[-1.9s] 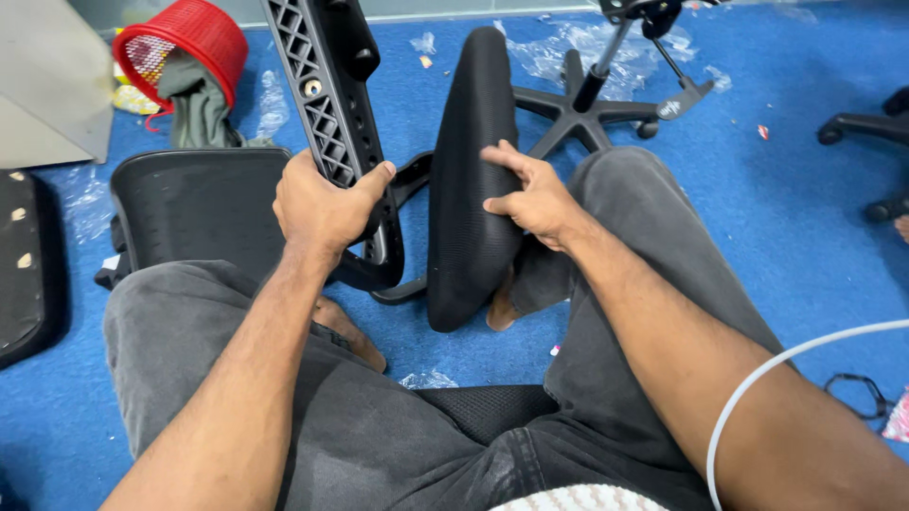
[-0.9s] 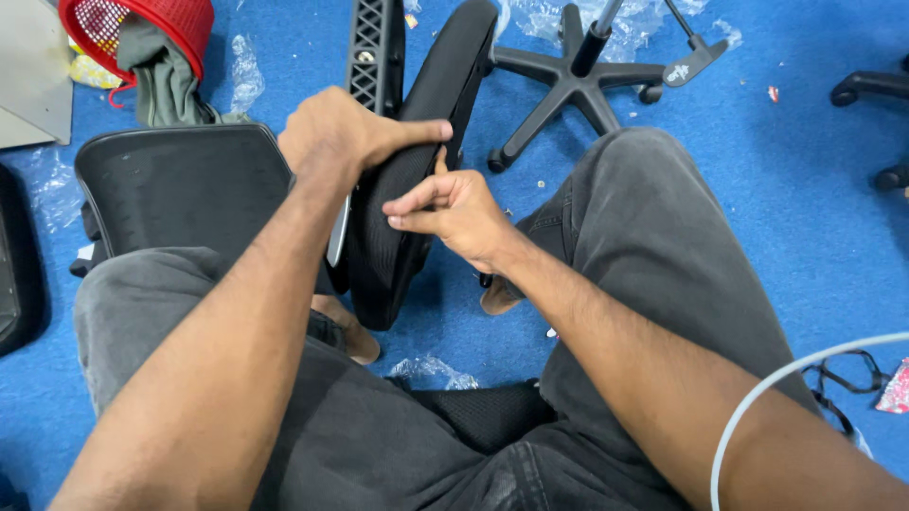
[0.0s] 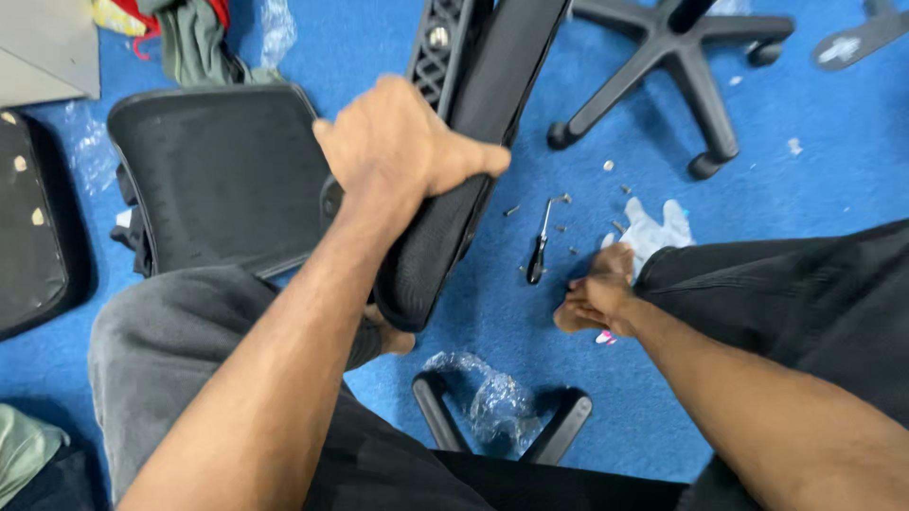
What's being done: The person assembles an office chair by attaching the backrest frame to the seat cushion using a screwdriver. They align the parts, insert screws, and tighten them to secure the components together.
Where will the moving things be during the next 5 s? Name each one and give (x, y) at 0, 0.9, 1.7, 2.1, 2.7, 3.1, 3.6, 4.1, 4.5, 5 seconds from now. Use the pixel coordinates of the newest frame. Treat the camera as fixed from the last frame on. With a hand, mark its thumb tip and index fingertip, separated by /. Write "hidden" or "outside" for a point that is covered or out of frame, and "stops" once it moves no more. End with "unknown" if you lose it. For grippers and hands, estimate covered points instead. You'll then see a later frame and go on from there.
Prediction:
black plastic chair frame with holes: (429, 78) (445, 103) (451, 81) (496, 112) (506, 134) (393, 18) (205, 70) (179, 98) (271, 84) (253, 100)
black mesh cushion: (462, 177) (477, 167) (500, 134) (537, 181) (557, 196) (518, 236) stops
black-handled screwdriver: (540, 250) (553, 255) (529, 259) (590, 202) (686, 76) (682, 53) (657, 41) (631, 102) (645, 136) (655, 187)
left hand: (492, 164)/(409, 131) (506, 161)/(420, 108) (527, 170)/(425, 125) (568, 213)/(448, 148) (596, 218)/(461, 185) (416, 137)/(361, 129) (329, 136)/(277, 112) (351, 171)/(279, 122) (444, 162)/(368, 112) (464, 194)/(395, 81)
right hand: (578, 277)/(568, 283) (537, 276)/(534, 272) (524, 248)/(522, 248) (585, 181)/(600, 185) (667, 94)/(683, 84) (776, 30)/(807, 42) outside (700, 115)/(728, 79) (712, 167)/(733, 121) (705, 226)/(725, 179)

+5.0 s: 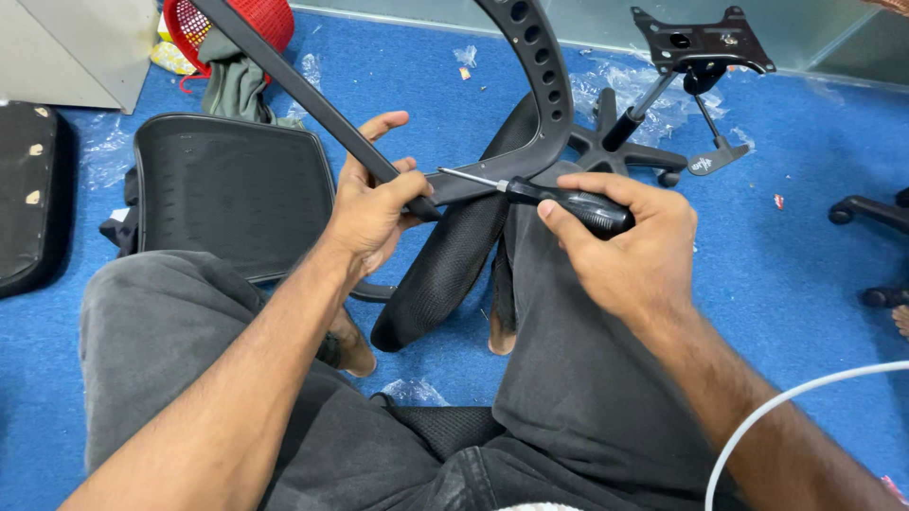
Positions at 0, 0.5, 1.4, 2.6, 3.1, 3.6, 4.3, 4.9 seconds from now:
black plastic chair frame with holes: (313, 102) (330, 111) (344, 102) (357, 95) (348, 105) (353, 109) (335, 119) (333, 116)
black-handled screwdriver: (537, 196) (540, 210) (524, 216) (517, 213) (525, 217) (526, 218) (526, 223) (522, 225)
left hand: (427, 185)/(398, 115) (453, 199)/(423, 119) (455, 197)/(438, 119) (461, 194)/(451, 126) (468, 205)/(427, 155) (471, 206)/(442, 216) stops
right hand: (552, 208)/(564, 186) (553, 226)/(570, 202) (551, 226)/(564, 237) (550, 233)/(563, 256) (551, 242)/(582, 225) (553, 242)/(576, 228) (547, 250)/(557, 214) (550, 232)/(563, 237)

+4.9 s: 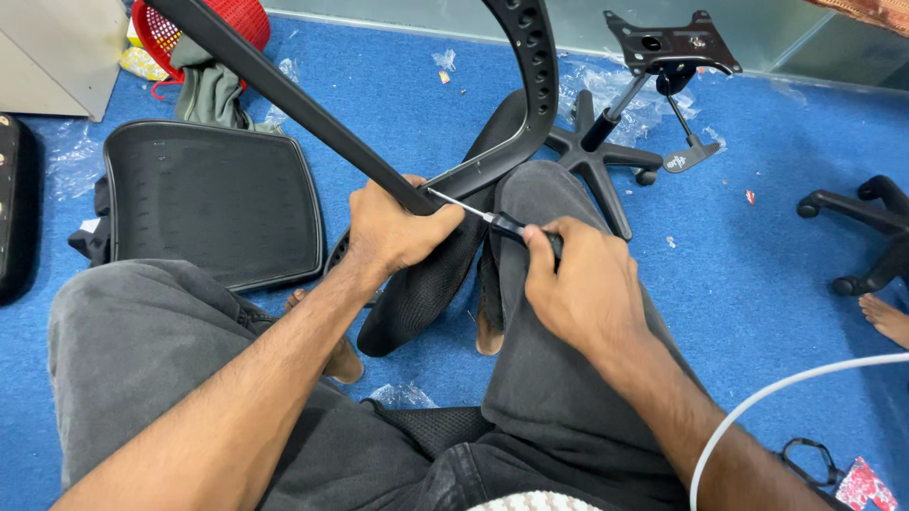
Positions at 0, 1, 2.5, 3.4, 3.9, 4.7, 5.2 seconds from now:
black plastic chair frame with holes: (315, 119) (318, 120) (312, 124) (303, 116) (291, 120) (301, 113) (282, 110)
black-handled screwdriver: (504, 224) (506, 229) (494, 247) (496, 234) (502, 224) (504, 230) (510, 226)
right hand: (531, 231)/(544, 236) (524, 240)/(538, 255) (495, 269)/(503, 275) (502, 240)/(507, 257) (510, 245)/(520, 229) (511, 238)/(515, 244) (519, 241)/(529, 222)

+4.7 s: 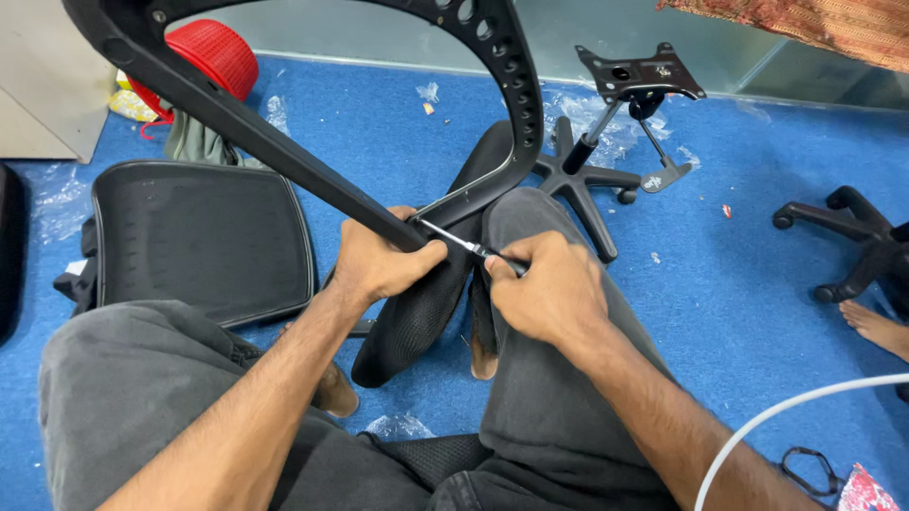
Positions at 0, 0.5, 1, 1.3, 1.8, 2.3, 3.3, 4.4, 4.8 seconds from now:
black plastic chair frame with holes: (284, 153) (265, 152) (273, 141) (277, 151) (277, 155) (259, 151) (276, 163) stops
black-handled screwdriver: (486, 253) (492, 249) (484, 254) (487, 243) (492, 236) (488, 252) (478, 256) (470, 255) (469, 260)
left hand: (439, 247)/(419, 239) (439, 244)/(420, 231) (437, 241)/(420, 237) (437, 240)/(418, 241) (439, 245)/(419, 234) (433, 242)/(408, 208) (429, 249)/(407, 209) (427, 245)/(403, 200) (424, 241)/(402, 200)
right hand: (493, 260)/(498, 266) (501, 262)/(509, 243) (491, 267)/(509, 286) (487, 258)/(502, 237) (502, 254)/(507, 230) (489, 269)/(499, 256) (478, 271)/(488, 273) (467, 270)/(483, 272) (468, 261)/(476, 277)

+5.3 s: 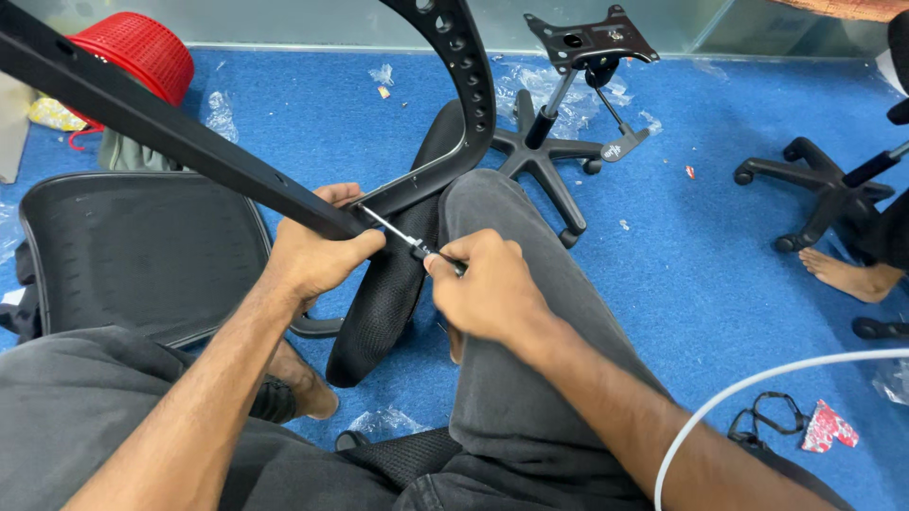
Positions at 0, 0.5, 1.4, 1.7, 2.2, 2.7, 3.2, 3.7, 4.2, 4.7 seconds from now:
black plastic chair frame with holes: (206, 153) (201, 152) (207, 127) (222, 129) (227, 129) (227, 127) (236, 125) (233, 123) (237, 110) (255, 110)
black-handled screwdriver: (425, 253) (426, 253) (424, 247) (423, 233) (405, 232) (404, 234) (443, 218) (459, 213) (421, 190) (408, 220)
left hand: (379, 238)/(351, 191) (378, 243)/(347, 185) (371, 201)/(299, 138) (372, 202)/(300, 139) (377, 212)/(309, 142) (369, 212)/(312, 154) (341, 196)/(292, 133) (338, 194)/(292, 133) (352, 200)/(302, 137) (390, 201)/(328, 149)
right hand: (433, 261)/(437, 273) (424, 267)/(437, 280) (426, 263)/(438, 275) (423, 252)/(432, 263) (400, 222)/(400, 255) (393, 249)/(404, 275) (446, 228)/(465, 247) (459, 223)/(474, 239) (423, 201)/(422, 224) (414, 201)/(408, 250)

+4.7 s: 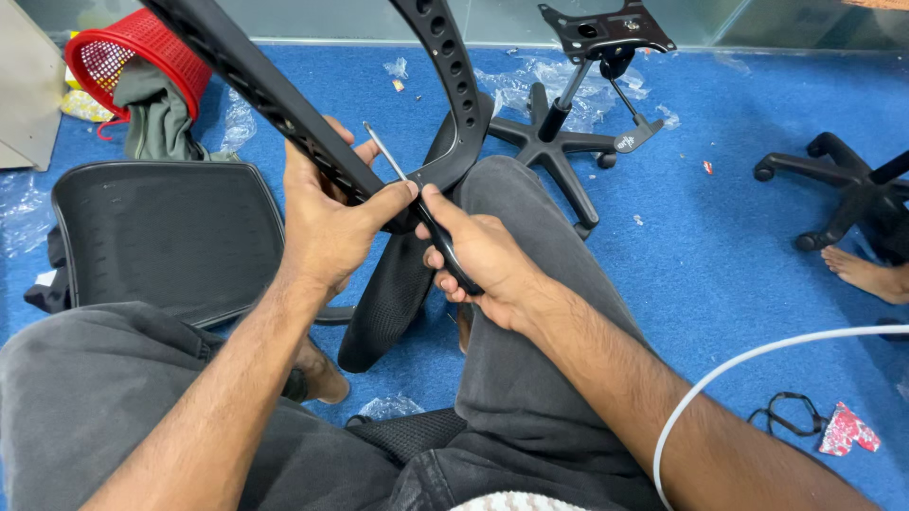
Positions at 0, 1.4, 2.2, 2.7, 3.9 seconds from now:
black plastic chair frame with holes: (277, 99) (270, 123) (348, 203) (343, 191) (403, 208)
black-handled screwdriver: (423, 210) (466, 211) (557, 144) (485, 164) (567, 146)
left hand: (406, 191)/(347, 138) (399, 141)/(350, 145) (431, 182)/(398, 153) (438, 185)/(407, 149) (310, 256)/(403, 133)
right hand: (430, 191)/(423, 239) (431, 209)/(440, 234) (506, 167)/(524, 176) (472, 174)/(485, 178) (510, 174)/(514, 150)

